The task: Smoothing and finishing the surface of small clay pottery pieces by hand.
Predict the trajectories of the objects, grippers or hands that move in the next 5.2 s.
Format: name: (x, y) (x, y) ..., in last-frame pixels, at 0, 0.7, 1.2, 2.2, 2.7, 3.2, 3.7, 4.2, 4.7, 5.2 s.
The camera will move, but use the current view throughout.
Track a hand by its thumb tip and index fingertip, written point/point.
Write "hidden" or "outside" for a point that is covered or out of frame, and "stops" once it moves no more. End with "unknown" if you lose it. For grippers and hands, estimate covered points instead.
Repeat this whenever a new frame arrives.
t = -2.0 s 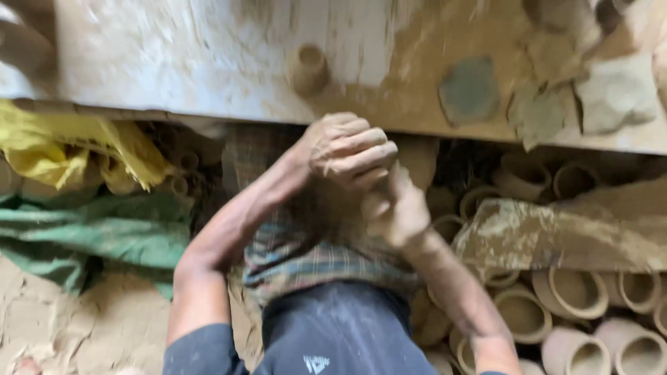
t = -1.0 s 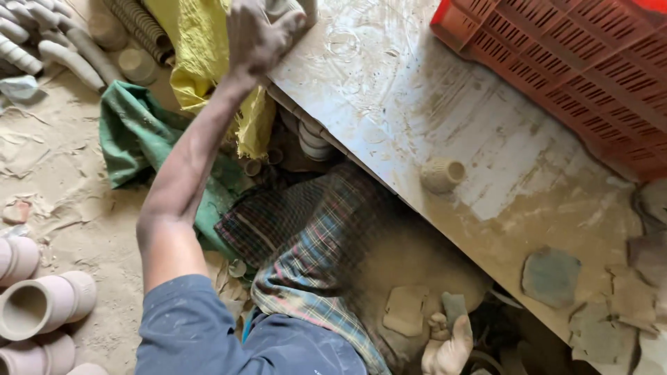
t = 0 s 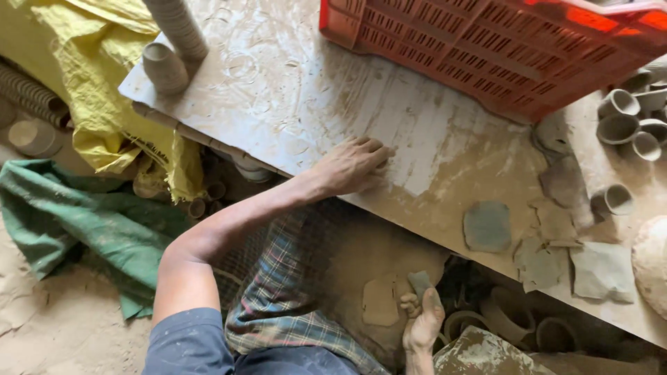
small clay cup: (372, 191) (376, 218) (379, 254) (396, 261) (403, 253) (393, 249) (390, 241) (397, 261) (405, 258) (401, 252)
small grey-green sandpaper piece: (419, 283) (421, 289) (395, 272) hidden hidden hidden (411, 258) hidden hidden hidden
left hand: (381, 185)/(393, 153) (371, 191)/(390, 216) (380, 223)/(397, 246) (401, 264)/(407, 244) (411, 240)/(411, 246) (404, 239)/(408, 250) (401, 222)/(410, 235) (406, 242)/(416, 243) (412, 241)/(421, 243) (406, 235)/(411, 250)
right hand: (431, 291)/(422, 280) (431, 298)/(421, 284) (406, 275)/(399, 263) (404, 273)/(388, 276) (395, 275)/(388, 265) (388, 273)/(386, 266) (423, 274)/(410, 259) (395, 271)/(385, 274) (407, 276)/(396, 280) (391, 273)/(387, 269)

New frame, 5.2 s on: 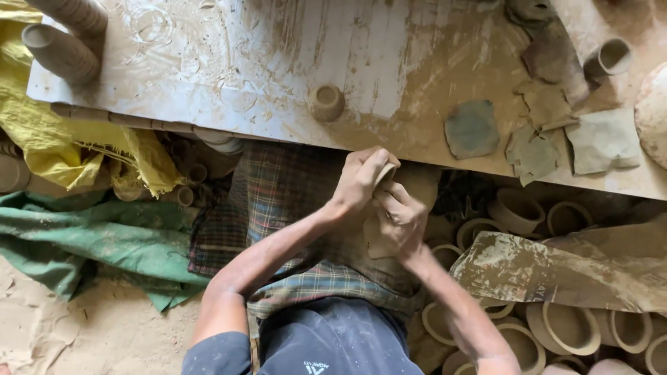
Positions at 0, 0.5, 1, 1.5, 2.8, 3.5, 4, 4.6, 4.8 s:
small clay cup: (384, 173) (378, 172) (371, 161) (381, 166) (380, 168) (377, 171) (384, 186) (394, 195) (393, 188)
left hand: (381, 153)/(392, 167) (379, 156)/(388, 167) (366, 131)/(384, 147) (378, 142)/(393, 157) (384, 147)/(395, 160) (384, 153)/(387, 158) (395, 193)/(399, 181) (413, 197)/(416, 181) (399, 168)/(407, 167)
right hand: (377, 198)/(373, 195) (374, 196)/(371, 190) (395, 181)/(389, 166) (372, 196)/(367, 180) (389, 190)/(379, 174) (375, 188)/(377, 193) (391, 206)/(379, 218) (413, 199)/(389, 212) (394, 202)/(388, 204)

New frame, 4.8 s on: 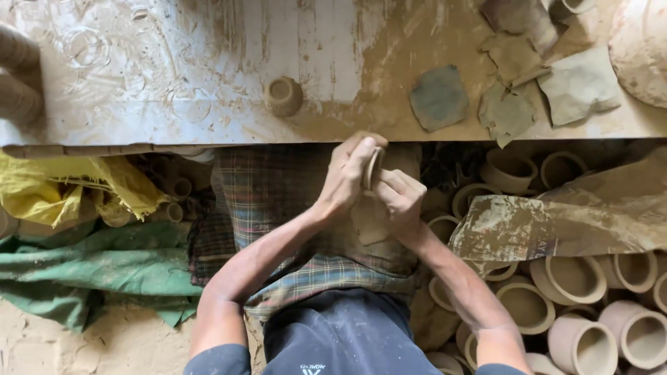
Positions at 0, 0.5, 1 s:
left hand: (373, 147)/(382, 145) (379, 178)/(385, 161) (376, 147)/(383, 144)
right hand: (373, 183)/(368, 185) (394, 176)/(370, 189) (381, 185)/(379, 199)

